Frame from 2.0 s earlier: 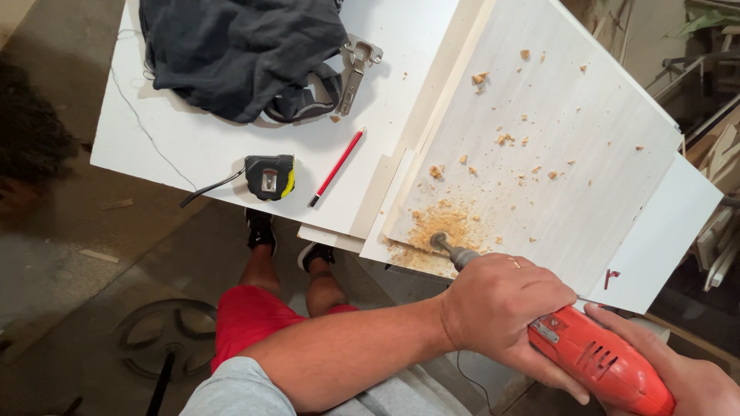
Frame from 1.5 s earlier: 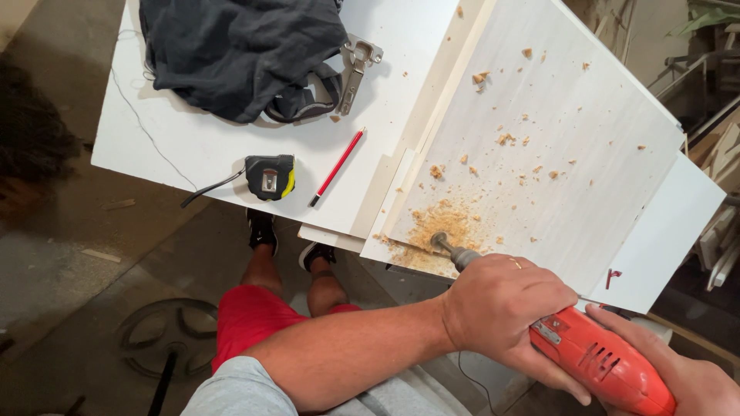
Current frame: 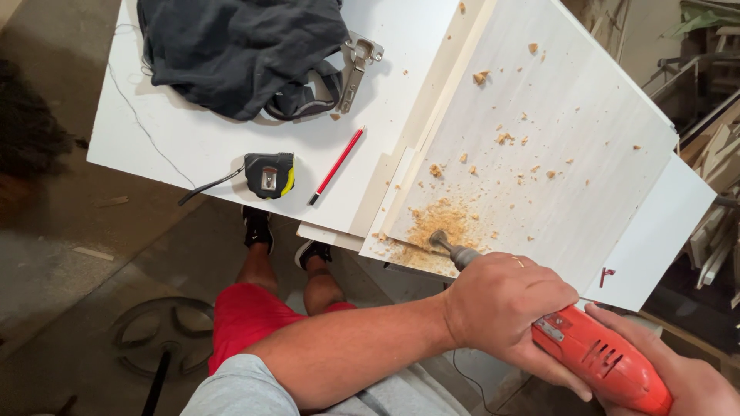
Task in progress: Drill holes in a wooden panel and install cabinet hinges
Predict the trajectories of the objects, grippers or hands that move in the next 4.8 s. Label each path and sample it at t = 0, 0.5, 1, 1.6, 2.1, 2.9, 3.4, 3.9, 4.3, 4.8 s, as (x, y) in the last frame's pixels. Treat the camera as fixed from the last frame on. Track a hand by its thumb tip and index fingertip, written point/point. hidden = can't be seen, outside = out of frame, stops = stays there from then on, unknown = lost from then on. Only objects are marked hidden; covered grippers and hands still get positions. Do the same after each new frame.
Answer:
red electric drill: (562, 335) (561, 340) (555, 335) (551, 334) (548, 332) (564, 333) (548, 344) (557, 332) (554, 336) (554, 339)
left hand: (586, 398)/(554, 311) (584, 402)/(554, 314) (576, 403)/(558, 308) (574, 404)/(554, 309) (572, 406)/(554, 305) (583, 396)/(550, 310) (565, 405)/(553, 312) (576, 399)/(551, 308) (575, 400)/(547, 311) (570, 403)/(549, 313)
right hand: (606, 408)/(600, 306) (597, 404)/(595, 302) (602, 401)/(595, 302) (600, 409)/(592, 300) (599, 403)/(591, 299) (600, 404)/(593, 304) outside/(591, 312) (597, 404)/(593, 306) (593, 404)/(592, 304) (589, 407)/(590, 309)

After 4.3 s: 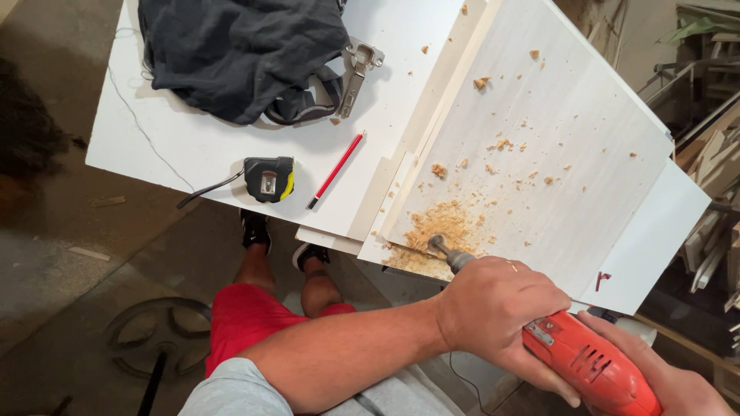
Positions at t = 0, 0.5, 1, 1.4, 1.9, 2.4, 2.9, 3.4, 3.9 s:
red electric drill: (553, 340) (552, 343) (558, 338) (559, 341) (581, 358) (544, 393) outside (533, 399) (542, 402)
left hand: (574, 406)/(547, 317) (569, 409)/(548, 318) (577, 413)/(548, 323) outside/(555, 334) outside/(573, 360) outside (523, 400)/(506, 366) (445, 315)/(439, 266) (496, 355)/(504, 306)
right hand: (590, 407)/(589, 308) (586, 409)/(587, 313) (599, 403)/(587, 315) (587, 401)/(582, 315) outside/(605, 339) (569, 391)/(525, 364) outside/(522, 371) (551, 400)/(514, 365) (561, 406)/(524, 371)

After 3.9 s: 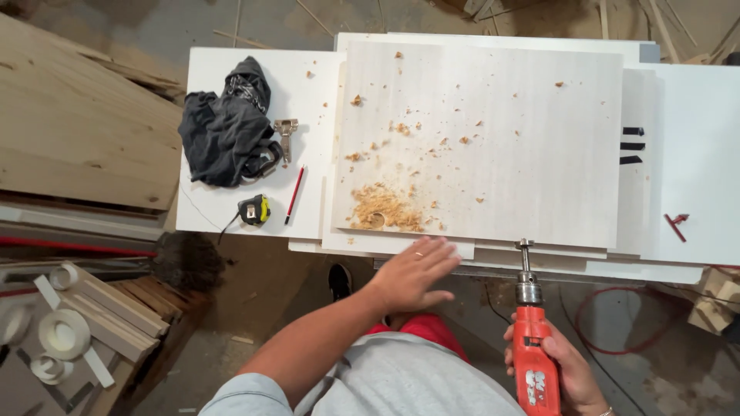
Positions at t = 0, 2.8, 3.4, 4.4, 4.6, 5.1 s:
red electric drill: (532, 344) (461, 324) (455, 262) (426, 238) (416, 232) (401, 224)
left hand: (453, 297)/(461, 256) (455, 324)/(453, 315) (427, 275)/(415, 234) (382, 250)/(376, 209) (379, 244)/(374, 205) (343, 251)/(341, 178)
right hand: (543, 338)/(512, 319) (465, 334)/(462, 302) (522, 328)/(520, 261) (488, 305)/(491, 261) (470, 294)/(479, 244) (475, 280)/(487, 229)

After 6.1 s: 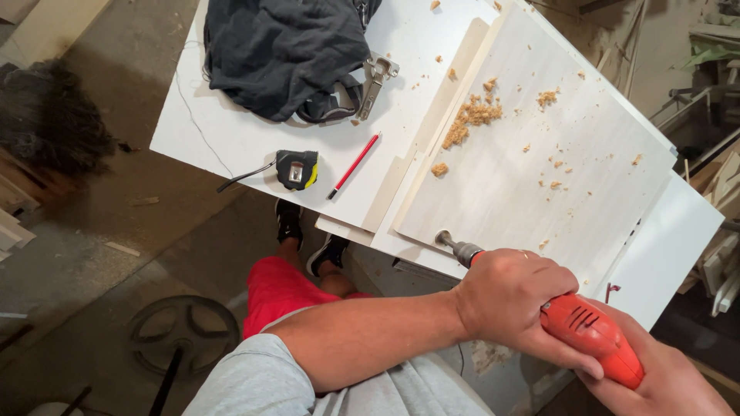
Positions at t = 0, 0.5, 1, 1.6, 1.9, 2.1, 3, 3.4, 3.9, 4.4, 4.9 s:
left hand: (596, 375)/(547, 304) (597, 370)/(544, 298) (601, 372)/(550, 305) (598, 373)/(556, 300) (594, 378)/(555, 304) (591, 375)/(554, 299) (585, 376)/(552, 297) (591, 367)/(554, 294) (587, 372)/(550, 295) (584, 373)/(555, 296) (581, 373)/(548, 296)
right hand: (587, 374)/(580, 305) (592, 371)/(585, 295) (592, 376)/(583, 303) (592, 383)/(581, 303) (583, 383)/(578, 303) (585, 385)/(576, 303) (574, 380)/(574, 295) (584, 382)/(578, 297) (571, 378)/(574, 297) stops

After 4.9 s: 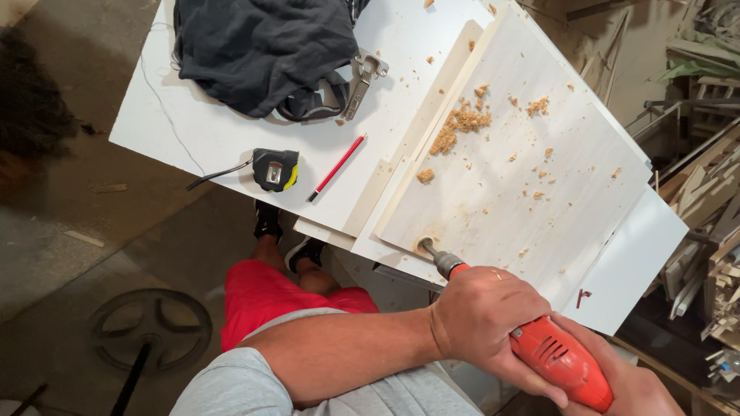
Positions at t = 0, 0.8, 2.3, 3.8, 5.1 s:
right hand: (544, 398)/(554, 312) (563, 397)/(560, 314) (543, 398)/(553, 313) (554, 398)/(557, 317) (548, 388)/(553, 331)

